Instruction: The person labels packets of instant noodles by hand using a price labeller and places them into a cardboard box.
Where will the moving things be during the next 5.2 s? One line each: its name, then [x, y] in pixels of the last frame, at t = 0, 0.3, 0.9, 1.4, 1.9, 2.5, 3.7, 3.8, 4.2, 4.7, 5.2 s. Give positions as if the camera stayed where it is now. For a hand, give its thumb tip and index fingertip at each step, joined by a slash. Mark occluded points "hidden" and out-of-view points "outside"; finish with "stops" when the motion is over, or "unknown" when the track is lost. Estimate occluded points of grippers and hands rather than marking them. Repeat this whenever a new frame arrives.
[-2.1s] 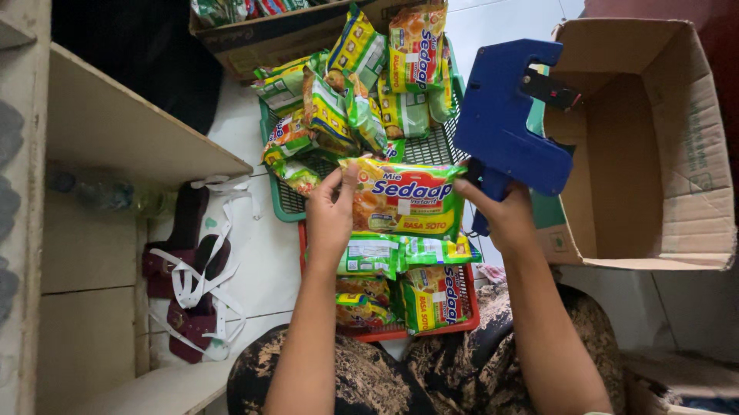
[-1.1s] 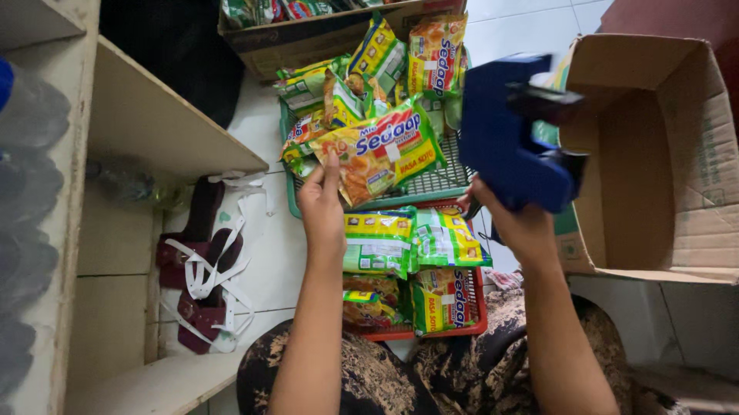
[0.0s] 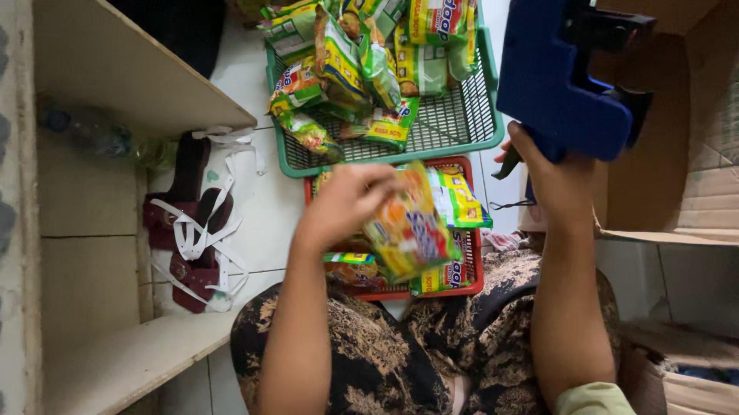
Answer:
blue price labeller: [560, 78] [555, 78] [507, 87] [519, 79] [535, 73] [556, 73] [548, 74] [519, 90] [441, 119] [445, 121] [480, 93]
green and yellow noodle packet: [406, 225] [415, 246] stops
green and yellow noodle packet: [309, 134] [309, 134] [317, 140] [369, 97] [426, 135] [428, 123] [391, 97] [372, 87] [356, 83] stops
left hand: [397, 187]/[402, 187] [402, 181]/[399, 156] [315, 153]/[315, 113] [336, 104]/[319, 110] [364, 112]/[364, 115] [373, 115]/[384, 114] [335, 105]/[341, 105] [322, 102]/[327, 108] [311, 107]/[317, 109] stops
right hand: [513, 128]/[520, 123] [509, 131]/[518, 122] [477, 141]/[490, 130] [476, 135]/[486, 128] [480, 138]/[496, 119] [493, 131]/[510, 116] [499, 127]/[492, 129] [478, 143]/[478, 141] [430, 174]/[439, 153] [431, 171]/[436, 154] [459, 154]/[459, 151]

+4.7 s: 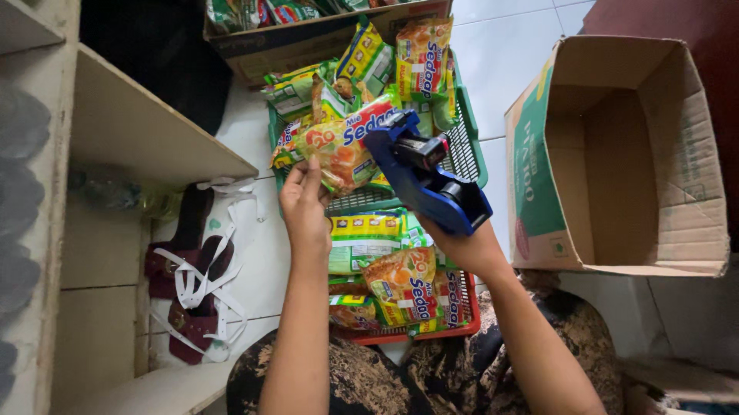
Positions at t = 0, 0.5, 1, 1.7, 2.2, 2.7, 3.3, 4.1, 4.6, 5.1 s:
blue price labeller: [425, 173] [453, 148] [480, 145] [462, 143] [482, 138] [486, 138] [512, 124] [515, 126] [521, 124] [526, 123]
green and yellow noodle packet: [349, 144] [347, 142] [410, 144] [592, 235] stops
green and yellow noodle packet: [369, 113] [369, 113] [369, 113] [369, 113] [369, 113] [381, 142] [454, 169] [430, 170] [423, 175] [407, 166]
left hand: [313, 161]/[320, 163] [310, 163]/[315, 163] [378, 171]/[381, 175] [492, 198]/[493, 186] [393, 152]/[387, 114] [362, 149]/[365, 130] [454, 240]/[486, 219] [381, 168]/[386, 162] [378, 169]/[383, 163] [359, 163]/[373, 161]
right hand: [416, 216]/[419, 201] [440, 200]/[440, 197] [454, 184]/[442, 187] [461, 199]/[441, 194] [463, 184]/[453, 187] [466, 181]/[456, 184] [477, 178]/[472, 165] [475, 188]/[477, 161] [470, 184]/[480, 160] [475, 172]/[477, 161]

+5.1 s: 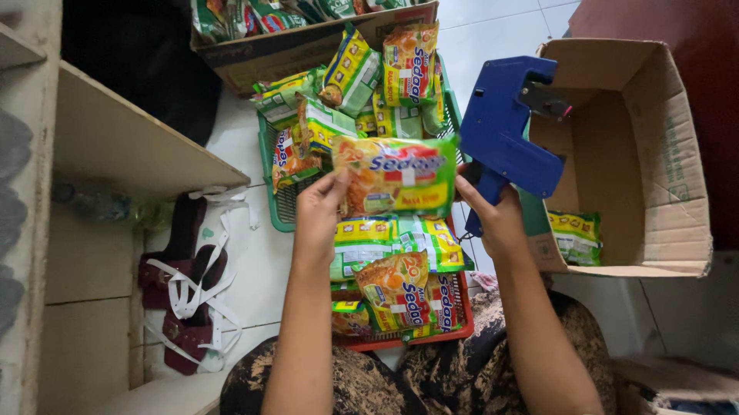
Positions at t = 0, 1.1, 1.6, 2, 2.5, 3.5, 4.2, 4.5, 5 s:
blue price labeller: [508, 131] [414, 173] [433, 160] [428, 169] [440, 152] [444, 140] [453, 141] [468, 139] [490, 126]
green and yellow noodle packet: [394, 176] [337, 145] [353, 144] [352, 144] [346, 149] [566, 211] stops
green and yellow noodle packet: [327, 124] [327, 124] [327, 124] [327, 124] [327, 124] [327, 124] [336, 133] [352, 136] [401, 158]
left hand: [346, 175]/[361, 173] [305, 165]/[319, 160] [320, 164]/[333, 159] [323, 164]/[335, 155] [321, 165]/[332, 159] [430, 184]/[441, 167] [331, 153]/[323, 133] [319, 159]/[321, 136] [367, 200]/[364, 156]
right hand: [460, 181]/[463, 169] [401, 221]/[409, 206] [421, 215]/[424, 208] [418, 220]/[428, 207] [428, 209]/[431, 201] [440, 197]/[436, 179] [441, 189]/[432, 192] [441, 186]/[439, 186] [441, 193]/[451, 168]

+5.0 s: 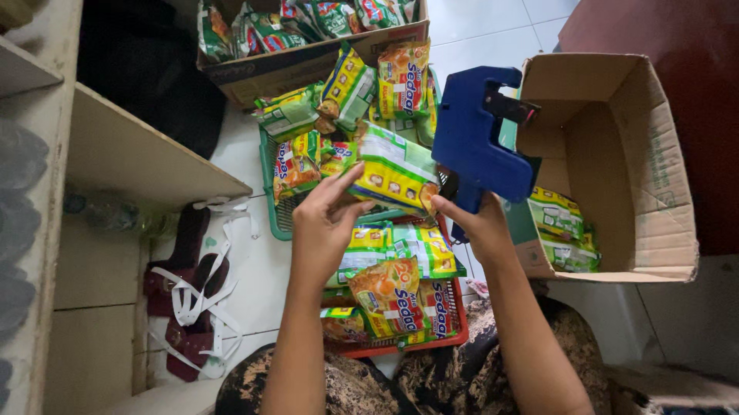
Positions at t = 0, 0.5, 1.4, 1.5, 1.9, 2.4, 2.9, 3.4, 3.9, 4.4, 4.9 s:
blue price labeller: [479, 138] [493, 140] [486, 136] [487, 136] [486, 135] [490, 135] [518, 138] [507, 135] [510, 135] [513, 137] [529, 134]
green and yellow noodle packet: [395, 168] [396, 188] [385, 202] [388, 203] [400, 211] [403, 211] [418, 195] [407, 190] [407, 189] [408, 195] [421, 188]
left hand: [363, 208]/[360, 167] [365, 189]/[354, 186] [327, 175]/[329, 192] [333, 177]/[335, 194] [353, 180]/[353, 199] [360, 183]/[362, 182] [378, 195]/[377, 187] [363, 189]/[358, 177] [356, 185]/[349, 187] [362, 188]/[355, 182] [373, 210]/[365, 178]
right hand: [435, 201]/[445, 178] [454, 191]/[450, 173] [448, 189]/[456, 164] [448, 188]/[455, 166] [447, 193]/[455, 172] [453, 190]/[462, 176] [471, 180]/[480, 167] [454, 190]/[467, 169] [460, 187]/[470, 174] [463, 189]/[472, 174] [476, 183]/[488, 167]

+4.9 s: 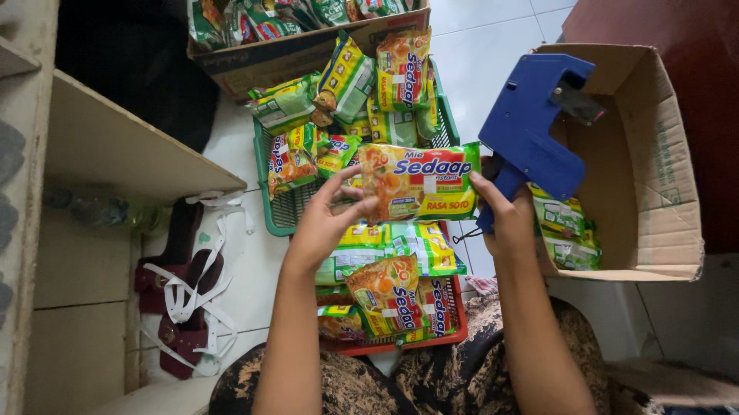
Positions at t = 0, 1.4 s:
left hand: [369, 205]/[361, 172] [368, 193]/[372, 191]

